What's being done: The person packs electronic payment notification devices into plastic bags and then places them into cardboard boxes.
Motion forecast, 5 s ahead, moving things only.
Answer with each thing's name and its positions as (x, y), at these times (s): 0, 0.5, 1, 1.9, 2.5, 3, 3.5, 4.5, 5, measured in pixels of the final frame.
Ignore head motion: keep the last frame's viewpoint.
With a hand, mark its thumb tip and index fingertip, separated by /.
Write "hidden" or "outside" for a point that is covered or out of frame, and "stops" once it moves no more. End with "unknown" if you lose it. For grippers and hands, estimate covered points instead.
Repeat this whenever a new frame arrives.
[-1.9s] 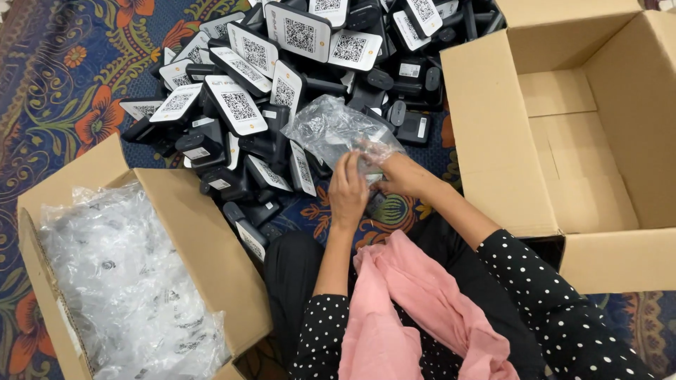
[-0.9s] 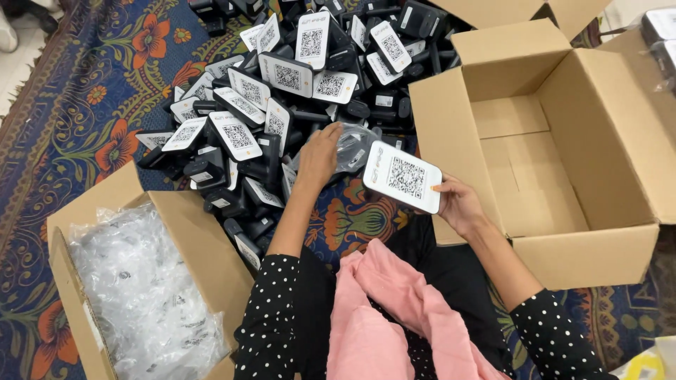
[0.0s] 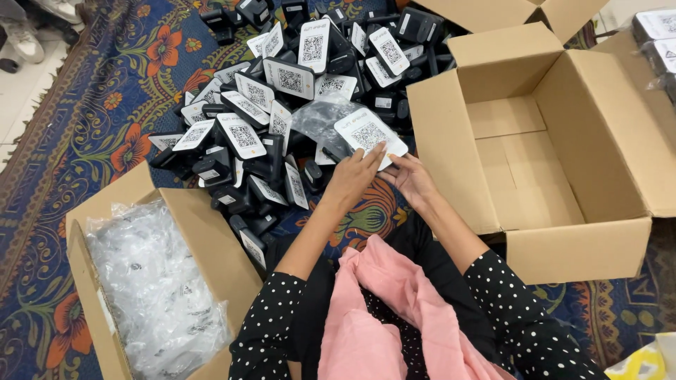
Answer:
black payment device with white QR face: (371, 137) (343, 128) (362, 151) (371, 170) (365, 184) (362, 179) (399, 131) (562, 91) (555, 91)
clear plastic bag: (330, 125) (349, 131) (372, 154) (368, 162) (363, 174) (361, 175) (393, 144) (557, 103) (552, 101)
left hand: (366, 172)/(380, 149) (363, 179)/(381, 150) (382, 136)/(390, 79) (364, 144)/(366, 143) (337, 135)/(344, 154) (341, 144)/(343, 136) (373, 122)/(377, 128) (514, 133)/(509, 128) (524, 139)/(517, 133)
right hand: (393, 155)/(387, 145) (375, 135)/(363, 131) (387, 142)/(377, 132) (376, 151)/(395, 114) (360, 150)/(373, 142) (363, 175)/(368, 132) (399, 128)/(402, 117) (550, 114)/(545, 117) (545, 110)/(546, 121)

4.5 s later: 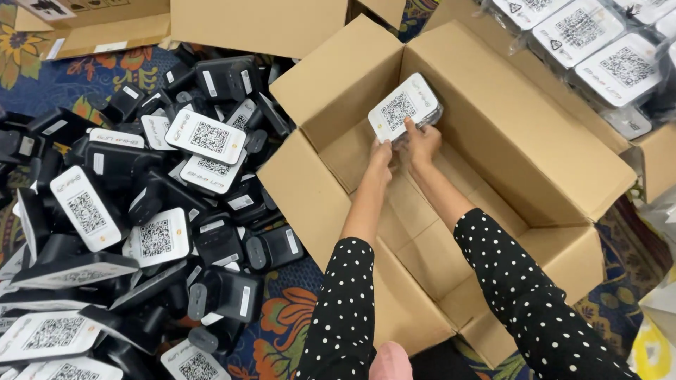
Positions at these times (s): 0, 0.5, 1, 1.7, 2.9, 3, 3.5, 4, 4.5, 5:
black payment device with white QR face: (404, 109) (399, 102) (372, 109) hidden (377, 118) stops
clear plastic bag: (407, 112) (402, 104) (375, 111) hidden (381, 121) stops
clear plastic bag: hidden hidden hidden hidden outside outside (189, 362) (194, 366) (218, 339) (242, 338)
left hand: (386, 139)/(380, 133) (399, 136)/(390, 128) (285, 174)/(274, 154) outside outside outside (145, 346)/(139, 338) (163, 354)/(164, 348) (257, 344)/(259, 331) (158, 324)/(179, 308)
right hand: (407, 118)/(404, 122) (401, 110)/(408, 119) (332, 134)/(351, 122) outside outside outside/(73, 349) (187, 341)/(185, 324) (205, 331)/(186, 342) (220, 339)/(192, 316) (199, 348)/(186, 334)

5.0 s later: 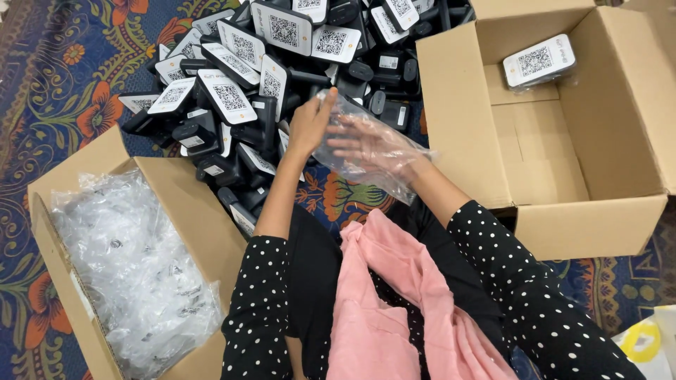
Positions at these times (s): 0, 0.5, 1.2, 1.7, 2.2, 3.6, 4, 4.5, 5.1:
black payment device with white QR face: (348, 109) (348, 109) (348, 109) (348, 109) (348, 109) (431, 97) (411, 114) (402, 119) (397, 89)
clear plastic bag: (368, 142) (375, 143) (342, 144) (325, 138) (326, 139) (353, 122) (363, 137) (342, 86) (362, 46)
left hand: (334, 92)/(331, 105) (324, 104)/(323, 108) (290, 112)/(282, 123) (377, 141)/(362, 126) (362, 154)/(355, 122) (337, 113)/(351, 98) (358, 109)/(383, 86) (356, 97)/(385, 69) (386, 121)/(409, 89)
right hand: (358, 116)/(337, 116) (378, 102)/(337, 115) (379, 124)/(367, 113) (387, 109)/(353, 119) (374, 110)/(346, 122) (461, 108)/(443, 107) (445, 121)/(425, 120) (431, 124)/(420, 119) (414, 112)/(410, 100)

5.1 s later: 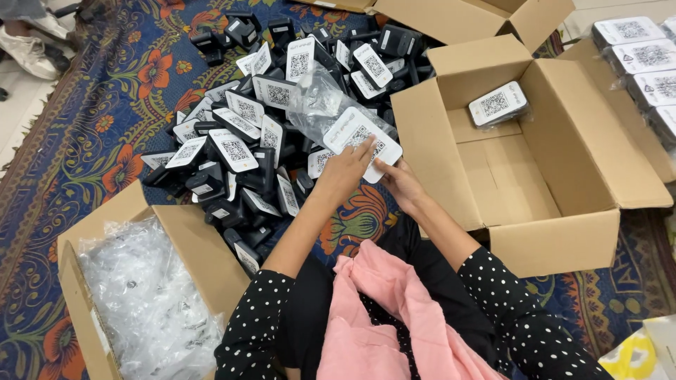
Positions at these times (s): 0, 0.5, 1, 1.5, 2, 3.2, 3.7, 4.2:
black payment device with white QR face: (362, 142) (345, 127) (359, 195) (352, 202) (355, 214) (423, 136) (524, 155) (521, 160)
clear plastic bag: (327, 111) (351, 130) (359, 185) (352, 197) (355, 210) (426, 135) (525, 160) (522, 164)
left hand: (354, 168)/(370, 142) (379, 176)/(395, 142) (342, 170)/(338, 151) (337, 178)/(332, 165) (345, 191)/(347, 187) (385, 147)/(400, 141) (479, 172)/(493, 183) (493, 173)/(491, 176)
right hand: (378, 160)/(376, 150) (361, 143)/(354, 135) (361, 181)/(367, 131) (350, 181)/(346, 175) (358, 196)/(359, 191) (433, 154)/(448, 136) (517, 162)/(523, 161) (514, 165)/(522, 167)

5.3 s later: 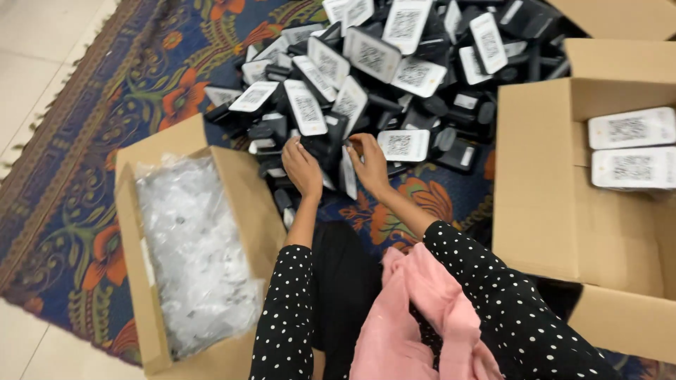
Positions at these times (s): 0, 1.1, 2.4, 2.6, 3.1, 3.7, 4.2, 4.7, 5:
clear plastic bag: hidden (248, 136) (398, 158) (431, 146) (455, 175) (462, 211) (469, 196) (447, 189) (413, 159)
left hand: (300, 143)/(297, 137) (250, 136)/(248, 133) (432, 149)/(436, 142) (458, 196)/(476, 179) (496, 237)/(499, 209) (427, 154)/(433, 145) (418, 134)/(413, 130) (388, 132)/(396, 116) (351, 101)/(347, 103)
right hand: (348, 148)/(351, 139) (277, 187)/(276, 165) (449, 169)/(432, 170) (456, 157)/(443, 139) (488, 138)/(435, 128) (464, 147)/(433, 155) (485, 148)/(434, 128) (473, 152)/(425, 135) (516, 160)/(461, 133)

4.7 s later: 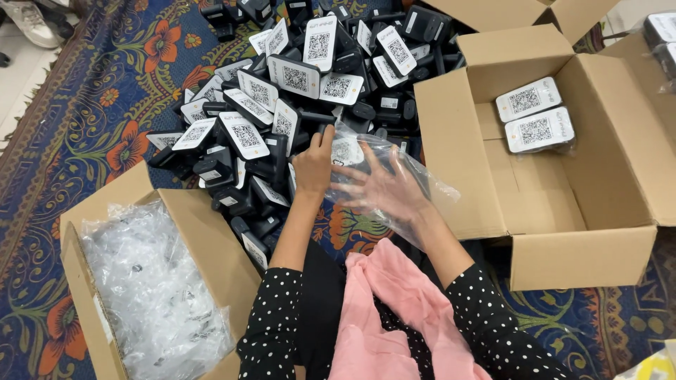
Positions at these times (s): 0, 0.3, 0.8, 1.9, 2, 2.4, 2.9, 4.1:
black payment device with white QR face: (398, 145) (398, 145) (398, 145) (398, 145) (398, 145) (398, 145) (386, 147) (371, 121)
clear plastic bag: (389, 182) (352, 161) (346, 165) (340, 177) (339, 176) (365, 156) (350, 163) (365, 161)
left hand: (326, 144)/(329, 128) (285, 123)/(283, 126) (286, 134)/(275, 128) (382, 163)/(360, 142) (377, 162)/(361, 141) (355, 165)/(360, 159) (351, 158)/(356, 140) (345, 135)/(343, 119)
right hand: (398, 142)/(357, 138) (432, 140)/(385, 129) (397, 153)/(392, 134) (405, 144)/(372, 141) (402, 145)/(372, 141) (420, 136)/(395, 144) (390, 170)/(398, 133) (386, 140)/(379, 133)

